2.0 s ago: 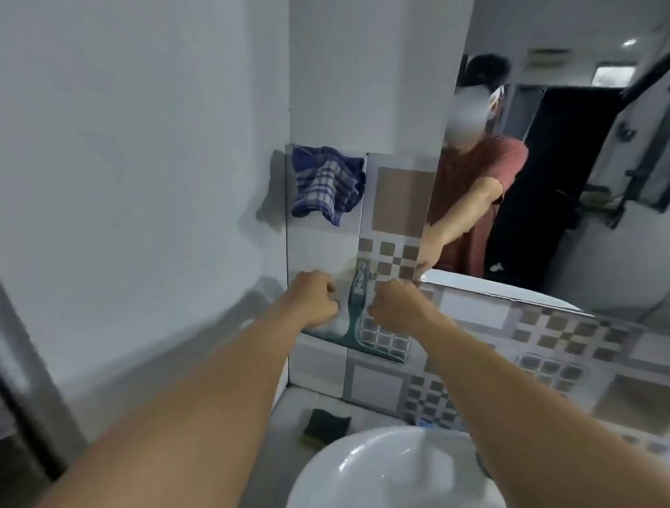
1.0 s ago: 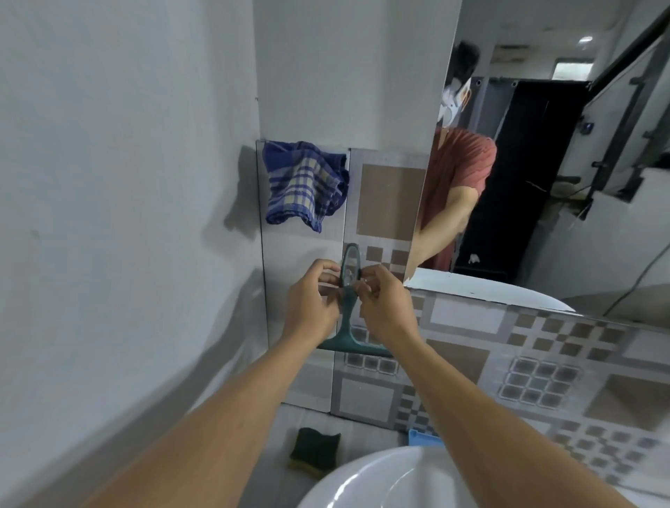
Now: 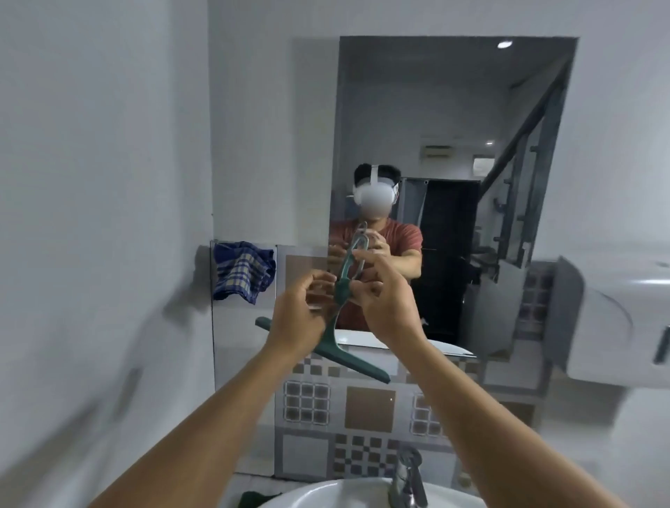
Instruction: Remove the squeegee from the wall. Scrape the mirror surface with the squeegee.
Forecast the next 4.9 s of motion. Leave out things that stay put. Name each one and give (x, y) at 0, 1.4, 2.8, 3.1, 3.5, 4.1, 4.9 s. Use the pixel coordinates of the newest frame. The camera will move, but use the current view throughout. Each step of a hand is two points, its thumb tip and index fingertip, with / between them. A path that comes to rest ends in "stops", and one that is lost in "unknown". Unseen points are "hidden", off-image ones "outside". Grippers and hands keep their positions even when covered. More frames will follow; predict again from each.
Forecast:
teal squeegee: (333, 319) (440, 184) (369, 107) (384, 109) (424, 100) (470, 104) (508, 109)
left hand: (342, 306)/(336, 285) (436, 194)/(445, 177) (378, 241)/(372, 202) (378, 242)/(371, 202) (378, 244)/(371, 204) (375, 235)/(371, 187) (383, 263)/(378, 213)
right hand: (354, 286)/(353, 253) (462, 203)/(463, 174) (402, 107)/(388, 91) (414, 108)/(403, 92) (459, 109)/(450, 90) (502, 119)/(497, 97) (544, 130)/(540, 111)

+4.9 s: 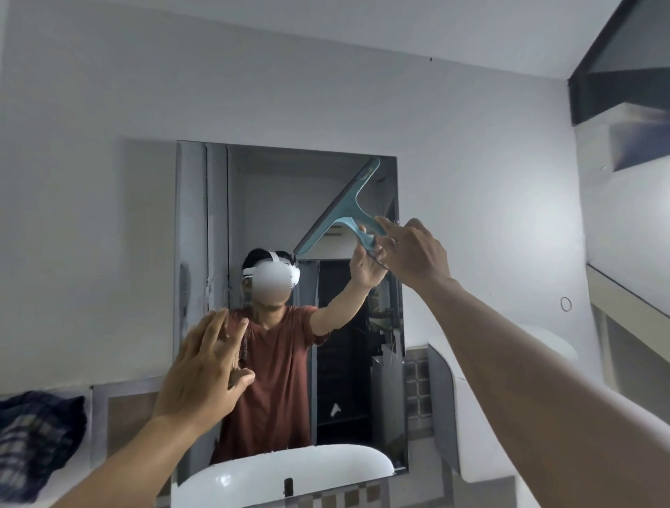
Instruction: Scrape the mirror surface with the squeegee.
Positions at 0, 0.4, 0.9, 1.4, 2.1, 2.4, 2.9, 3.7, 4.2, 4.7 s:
teal squeegee: (353, 212) (365, 212) (371, 230) (362, 252) (313, 271) (266, 277) (245, 282) (268, 295) (290, 296) (343, 301)
left hand: (250, 384)/(238, 322) (249, 386)/(239, 323) (246, 385)/(233, 329) (226, 416)/(225, 350) (220, 429)/(222, 365) (217, 441)/(222, 373) (218, 443)/(216, 372) (222, 439)/(208, 372) (203, 350)/(208, 305) (209, 342)/(213, 286)
right hand: (386, 230)/(381, 213) (394, 235)/(388, 218) (390, 263)/(387, 244) (354, 283)/(365, 264) (285, 299)/(313, 286) (243, 313)/(276, 292) (243, 323)/(262, 293) (300, 322)/(294, 294) (332, 314)/(314, 288) (386, 325)/(368, 297)

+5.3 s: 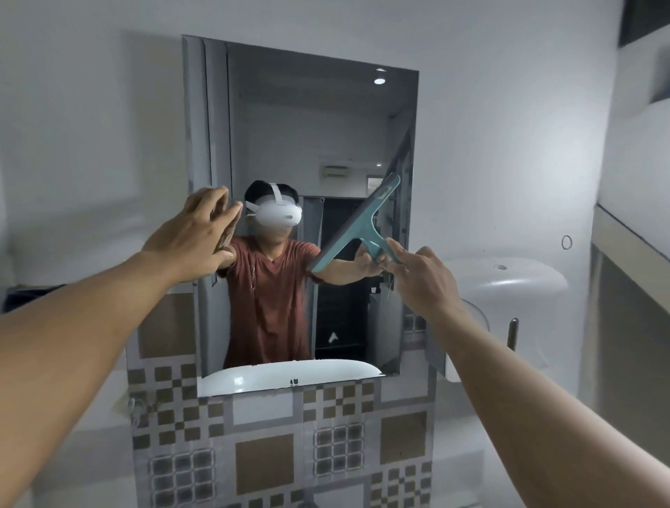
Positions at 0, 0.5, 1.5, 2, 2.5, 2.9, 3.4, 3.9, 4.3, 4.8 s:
teal squeegee: (366, 231) (373, 242) (325, 276) (270, 289) (265, 310) (292, 318) (326, 311) (359, 314) (365, 325) (366, 341)
left hand: (230, 258)/(233, 202) (226, 262)/(231, 204) (213, 222)/(219, 183) (211, 220)/(218, 182) (214, 226)/(220, 191) (226, 274)/(228, 225) (227, 278)/(227, 228) (223, 281)/(226, 229) (221, 289)/(225, 240) (222, 287)/(226, 241)
right hand: (397, 259)/(390, 235) (387, 278)/(391, 255) (301, 301)/(328, 289) (250, 329)/(279, 305) (272, 355)/(282, 321) (322, 344)/(315, 318) (357, 329)/(350, 309) (391, 344)/(385, 318) (389, 359)/(389, 332) (377, 378)/(381, 353)

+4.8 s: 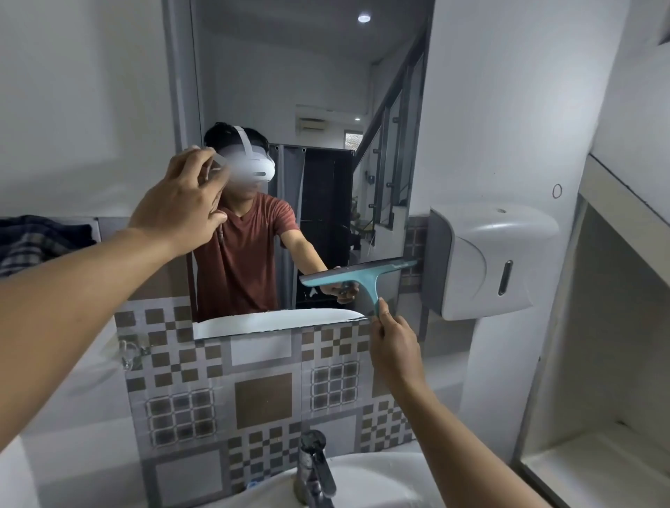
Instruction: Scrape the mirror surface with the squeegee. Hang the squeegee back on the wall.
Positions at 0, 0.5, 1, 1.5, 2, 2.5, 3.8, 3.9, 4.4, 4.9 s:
teal squeegee: (368, 282) (352, 297) (305, 315) (245, 333) (238, 355) (251, 380) (226, 427) (247, 423) (137, 485) (57, 471)
left hand: (216, 223)/(220, 170) (216, 226)/(219, 172) (218, 222)/(219, 170) (215, 215)/(218, 169) (214, 215)/(219, 170) (216, 238)/(223, 198) (268, 349)/(277, 334) (264, 337)/(279, 324) (153, 389)/(157, 329) (87, 401)/(100, 373)
right hand: (380, 315)/(383, 293) (346, 326)/(348, 313) (287, 337)/(289, 328) (228, 367)/(234, 353) (238, 392)/(251, 365) (267, 410)/(260, 404) (293, 289)/(296, 255) (279, 279)/(288, 246) (180, 347)/(168, 293) (113, 381)/(105, 344)

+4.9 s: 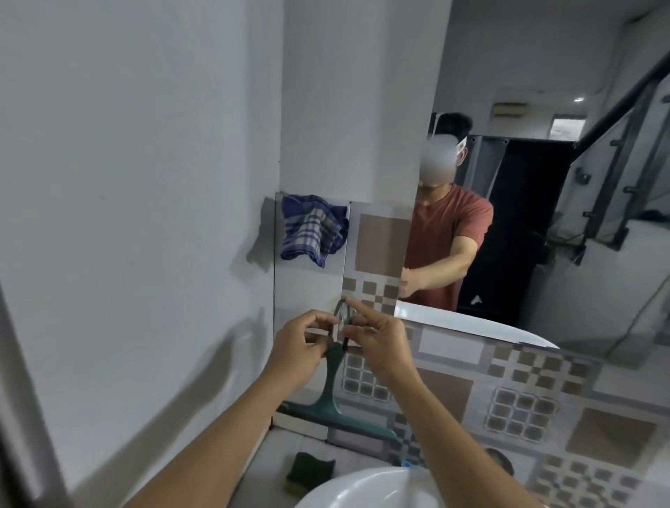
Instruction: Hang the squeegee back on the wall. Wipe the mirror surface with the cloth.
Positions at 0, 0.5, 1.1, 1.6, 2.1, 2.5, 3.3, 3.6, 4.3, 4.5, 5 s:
teal squeegee: (330, 385) (339, 353) (341, 345) (352, 333) (352, 333) (352, 333) (352, 333) (352, 333) hidden hidden hidden
blue plaid cloth: (313, 228) (313, 228) (313, 228) (322, 222) (313, 223) (322, 209) (491, 204) (565, 151) (631, 9) outside outside
left hand: (329, 340)/(341, 323) (338, 329)/(343, 308) (330, 335)/(337, 316) (307, 213)/(305, 202) (295, 199)/(289, 178) (306, 178)/(310, 147) (495, 143)/(488, 152) (589, 89)/(574, 95) (504, 107)/(496, 71) (507, 186)/(500, 121) (497, 206)/(503, 138)
right hand: (345, 332)/(344, 302) (356, 324)/(355, 293) (361, 326)/(350, 302) (339, 221)/(342, 200) (334, 220)/(334, 214) (346, 208)/(348, 192) (515, 187)/(545, 147) (600, 131)/(609, 120) (626, 25)/outside outside outside

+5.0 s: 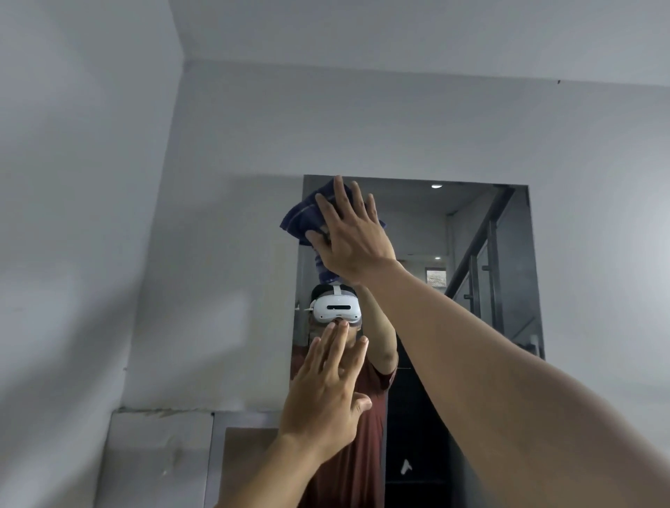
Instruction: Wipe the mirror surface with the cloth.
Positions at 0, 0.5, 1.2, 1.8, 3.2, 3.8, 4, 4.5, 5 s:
blue plaid cloth: (325, 217) (320, 234) (402, 200) (478, 208) (381, 247) (330, 275) (340, 309) (393, 314) (464, 306)
left hand: (370, 403)/(359, 336) (368, 398)/(360, 333) (370, 401)/(361, 334) (370, 403)/(362, 336) (329, 374)/(320, 326) (321, 448)/(317, 396) (318, 455)/(314, 396) (329, 414)/(321, 382) (347, 362)/(345, 293)
right hand: (313, 231)/(323, 197) (310, 253)/(302, 226) (391, 204)/(391, 174) (471, 204)/(484, 177) (365, 254)/(376, 227) (316, 295)/(305, 262) (332, 334)/(316, 298) (385, 337)/(379, 298) (457, 316)/(461, 282)

